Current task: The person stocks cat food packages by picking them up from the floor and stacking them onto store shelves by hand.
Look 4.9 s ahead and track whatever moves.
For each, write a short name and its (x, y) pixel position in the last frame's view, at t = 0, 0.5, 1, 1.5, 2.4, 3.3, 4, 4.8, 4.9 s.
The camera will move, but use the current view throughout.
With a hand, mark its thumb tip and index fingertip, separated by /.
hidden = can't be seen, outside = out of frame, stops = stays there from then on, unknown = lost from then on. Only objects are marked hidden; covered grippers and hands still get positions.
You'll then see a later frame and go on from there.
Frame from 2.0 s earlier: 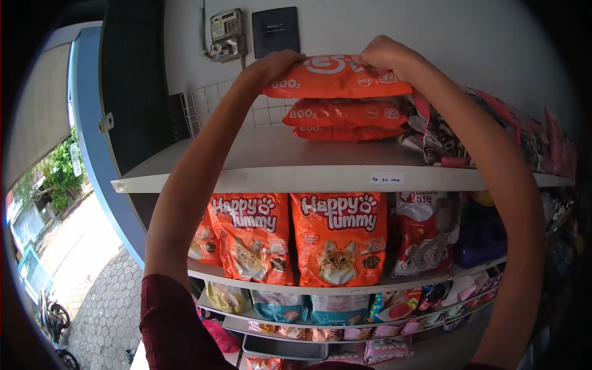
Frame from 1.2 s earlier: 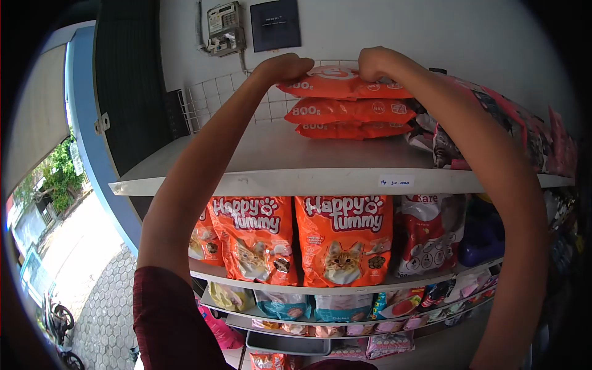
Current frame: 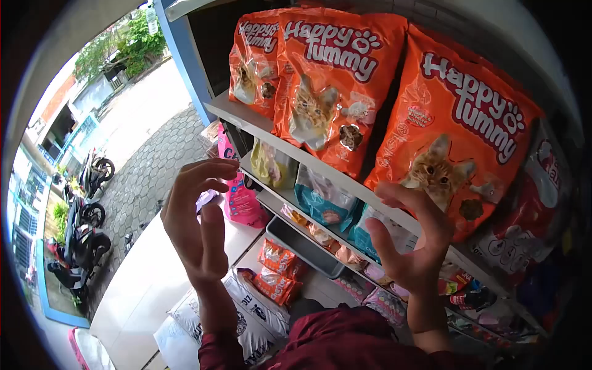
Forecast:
orange Chester cat food bag: (275, 286) (275, 286) (275, 286) (271, 282) (279, 286) (292, 289) (259, 235) (353, 59) outside
left hand: (211, 204)/(221, 165) (232, 263)/(238, 258) (272, 290)/(274, 293) (269, 289)/(266, 296) (282, 294)/(286, 293) (286, 309)/(275, 301) (244, 280)/(230, 259) (195, 177)/(176, 80) (151, 46)/outside
right hand: (375, 221)/(386, 188) (295, 259)/(291, 248) (283, 277)/(284, 273) (278, 283)/(283, 274) (284, 283)/(284, 277) (314, 294)/(313, 273) (293, 285)/(301, 248) (362, 302)/(517, 214) unknown

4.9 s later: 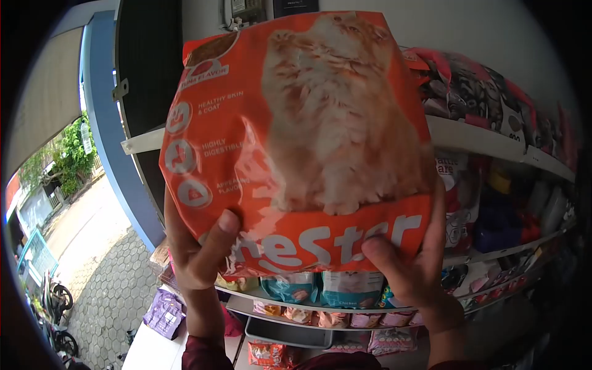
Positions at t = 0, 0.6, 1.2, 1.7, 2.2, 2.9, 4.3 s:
orange Chester cat food bag: (301, 148) (361, 25) (362, 34) stops
left hand: (227, 215)/(189, 155) (335, 12)/(334, 20) (338, 27)/(331, 38) (315, 6)/(301, 22) (202, 276)/(187, 221) outside/(251, 368) outside
right hand: (370, 247)/(416, 159) (381, 17)/(390, 24) (377, 26)/(385, 38) (391, 16)/(400, 10) (362, 238)/(361, 202) (282, 345)/(277, 341) outside

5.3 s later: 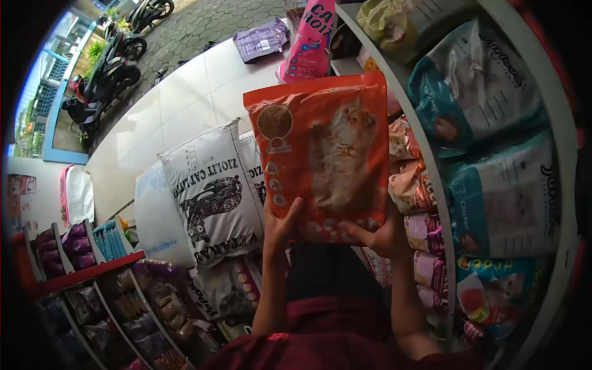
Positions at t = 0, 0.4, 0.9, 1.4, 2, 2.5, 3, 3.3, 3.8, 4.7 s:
orange Chester cat food bag: (321, 159) (379, 92) hidden hidden hidden hidden hidden hidden hidden hidden
left hand: (299, 198)/(288, 181) (298, 194)/(267, 131) unknown
right hand: (344, 225)/(360, 189) (384, 293)/(446, 229) unknown

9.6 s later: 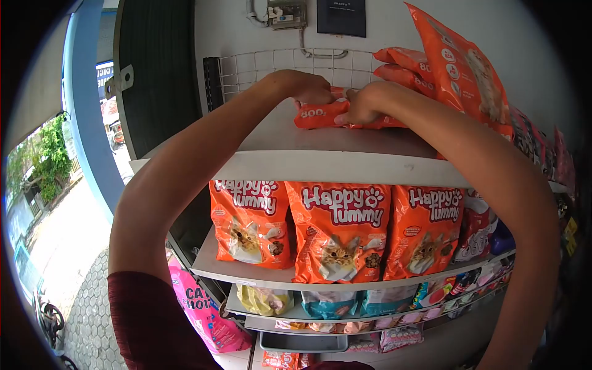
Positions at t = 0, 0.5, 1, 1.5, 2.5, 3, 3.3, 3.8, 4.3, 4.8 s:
orange Chester cat food bag: (280, 360) (280, 360) (280, 360) (280, 360) (279, 359) (280, 365) outside outside (301, 369) (250, 344)
left hand: (337, 103)/(327, 99) (255, 140)/(261, 93) (254, 336)/(240, 322) outside (280, 363)/(280, 367) (278, 366)/(275, 368) outside outside outside outside
right hand: (337, 124)/(352, 93) (366, 215)/(378, 160) (329, 315)/(324, 295) (308, 360)/(302, 356) (285, 356)/(288, 356) (289, 356)/(289, 361) (289, 359)/(290, 365) (292, 365)/(285, 358) (324, 362)/(304, 346) (295, 361)/(274, 323)

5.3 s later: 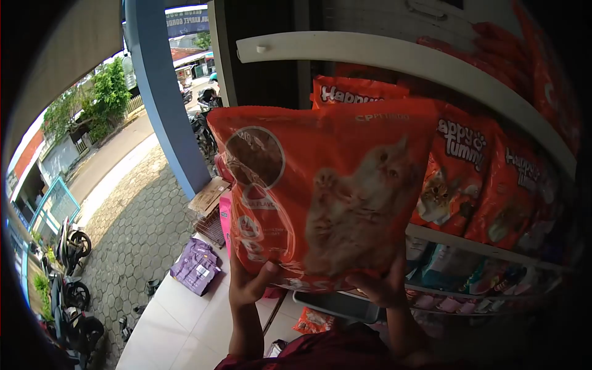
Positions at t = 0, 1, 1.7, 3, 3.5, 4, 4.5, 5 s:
orange Chester cat food bag: (321, 194) (446, 33) (446, 42) hidden hidden hidden hidden hidden
orange Chester cat food bag: (314, 321) (314, 321) (314, 321) (314, 321) (314, 321) (314, 321) (313, 326) (320, 333)
left hand: (275, 266)/(237, 223) (432, 16)/(419, 13) (436, 23)/(421, 22) (316, 243)/(314, 229) (298, 316)/(299, 313) (317, 333)/(316, 335) (317, 330)/(310, 336) (312, 337)/(314, 339)
right hand: (347, 282)/(384, 218) (464, 25)/(472, 25) (449, 40)/(453, 33) (405, 250)/(402, 224) (337, 306)/(330, 300) (321, 325)/(322, 318) (316, 324)/(322, 315) (321, 331)/(321, 326)

